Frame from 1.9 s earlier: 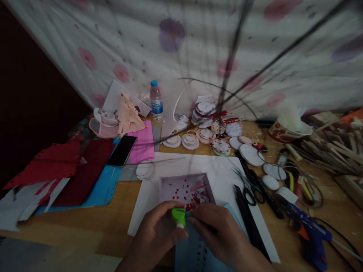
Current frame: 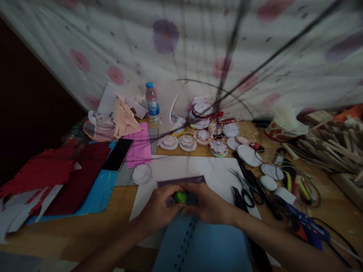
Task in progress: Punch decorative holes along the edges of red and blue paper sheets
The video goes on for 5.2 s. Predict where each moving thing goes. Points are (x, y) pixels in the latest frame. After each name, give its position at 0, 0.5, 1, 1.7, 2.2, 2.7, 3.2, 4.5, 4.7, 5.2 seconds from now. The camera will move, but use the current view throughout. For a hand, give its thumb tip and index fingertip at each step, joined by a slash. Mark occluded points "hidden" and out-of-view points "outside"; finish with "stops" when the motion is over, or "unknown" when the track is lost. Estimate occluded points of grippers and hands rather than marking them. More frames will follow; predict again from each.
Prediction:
small green craft punch: (181, 198) (179, 197) (167, 190) (169, 214) (167, 217) (162, 203) (178, 197) (194, 200) (224, 210) (231, 200)
light blue paper sheet with punched holes: (203, 242) (206, 240) (205, 241) (192, 269) (197, 252) (201, 241) (190, 249) (186, 243) (185, 240) (189, 240)
left hand: (182, 204)/(188, 193) (185, 211)/(185, 190) (172, 197)/(173, 184) (170, 222)/(176, 191) (175, 234)/(169, 194) (170, 214)/(167, 189) (184, 206)/(184, 187) (170, 234)/(170, 212) (171, 221)/(169, 209) (167, 216)/(167, 215)
right hand: (183, 213)/(173, 196) (191, 210)/(177, 196) (197, 198)/(201, 209) (212, 254)/(200, 245) unknown

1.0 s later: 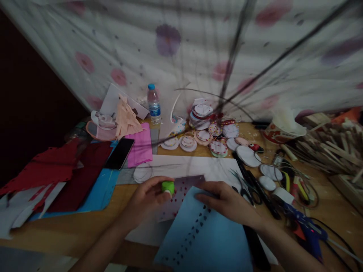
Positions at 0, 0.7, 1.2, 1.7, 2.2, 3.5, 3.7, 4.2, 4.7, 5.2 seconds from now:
small green craft punch: (168, 187) (170, 208) (168, 210) (163, 199) (178, 193) (193, 197) (223, 207) (229, 199) (269, 215) (194, 196)
light blue paper sheet with punched holes: (204, 236) (191, 259) (196, 245) (200, 236) (189, 242) (186, 239) (184, 236) (189, 237) (201, 234) (200, 236)
left hand: (172, 193)/(173, 181) (171, 217)/(176, 186) (176, 227)/(170, 188) (170, 210)/(167, 186) (184, 203)/(184, 185) (170, 230)/(170, 209) (171, 217)/(169, 207) (167, 213)/(168, 212) (174, 208)/(178, 211) (177, 209)/(182, 212)
right hand: (196, 194)/(200, 205) (211, 246)/(199, 237) unknown

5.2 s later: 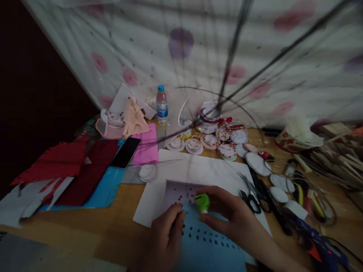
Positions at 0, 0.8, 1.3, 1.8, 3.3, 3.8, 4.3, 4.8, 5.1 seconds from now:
small green craft punch: (202, 202) (195, 204) (192, 206) (190, 206) (186, 203) (190, 194) (192, 205) (191, 206) (193, 209)
light blue paper sheet with punched holes: (207, 246) (209, 245) (206, 244) (204, 245) (199, 245) (197, 238) (197, 242) (198, 244) (199, 246)
left hand: (183, 214)/(187, 218) (183, 217)/(190, 213) (182, 207)/(184, 212) (182, 207)/(185, 211) (194, 219)/(194, 206) (175, 208)/(176, 217) (175, 209)/(182, 209) (178, 209)/(183, 213) (178, 212)/(184, 219)
right hand: (201, 218)/(197, 195) (197, 216)/(184, 197) (194, 221)/(184, 202) (192, 221)/(183, 204) (192, 213)/(186, 210) (188, 203)/(187, 201) (195, 216)/(188, 204) (192, 216)/(187, 206) (193, 220)/(189, 210)

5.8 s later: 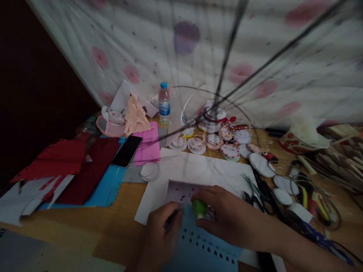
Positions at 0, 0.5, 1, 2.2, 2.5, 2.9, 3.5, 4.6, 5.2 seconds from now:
small green craft punch: (200, 209) (195, 206) (193, 210) (191, 204) (197, 198) (195, 202) (191, 211) (189, 214) (190, 207)
light blue paper sheet with punched holes: (203, 248) (201, 246) (201, 249) (198, 248) (192, 242) (192, 244) (193, 249) (182, 251) (188, 248)
left hand: (182, 210)/(187, 215) (181, 209)/(185, 215) (182, 207)/(184, 212) (199, 222)/(196, 196) (178, 210)/(181, 212) (175, 210)/(181, 211) (181, 209)/(185, 208) (194, 236)/(191, 208) (196, 220)/(198, 201)
right hand: (202, 222)/(191, 205) (198, 218)/(188, 203) (198, 226)/(188, 212) (198, 214)/(191, 208) (196, 208)/(194, 206) (198, 213)/(188, 197) (197, 226)/(184, 211) (196, 225)/(187, 215) (197, 214)/(187, 209)

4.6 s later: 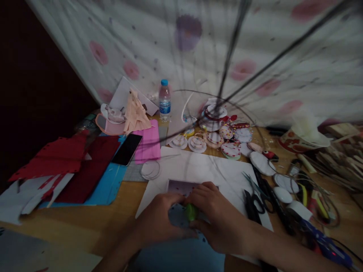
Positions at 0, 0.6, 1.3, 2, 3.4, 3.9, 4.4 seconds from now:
small green craft punch: (191, 212) (191, 206) (197, 194) (197, 208) (197, 213) stops
light blue paper sheet with punched holes: (184, 249) (189, 247) (191, 241) (192, 247) (195, 247) stops
left hand: (196, 235)/(192, 206) (197, 219)/(200, 200) (179, 215)/(182, 210) (180, 214)/(181, 208) (184, 211)/(186, 211) stops
right hand: (198, 223)/(188, 214) (198, 213)/(188, 208) (197, 203)/(190, 191) (199, 221)/(190, 206) (203, 231)/(191, 215) (201, 233)/(190, 212) (198, 228)/(194, 216)

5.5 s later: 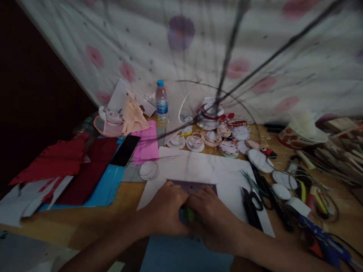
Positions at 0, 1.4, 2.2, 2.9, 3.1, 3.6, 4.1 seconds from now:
small green craft punch: (189, 215) (191, 212) (191, 214) (193, 214) (191, 210) (196, 195) (217, 212)
light blue paper sheet with punched holes: (187, 249) (185, 246) (184, 250) (183, 252) (182, 250) (180, 242) (194, 237)
left hand: (197, 233)/(187, 213) (179, 213)/(177, 221) (182, 226)/(184, 207) (198, 229)/(200, 192) (198, 228)/(202, 194) (176, 217)/(182, 216) (171, 211)/(172, 213)
right hand: (195, 221)/(188, 214) (193, 229)/(185, 210) (196, 225)/(189, 218) (201, 222)/(189, 216) (199, 221)/(187, 214) (193, 203)/(193, 203) (216, 227)/(208, 206)

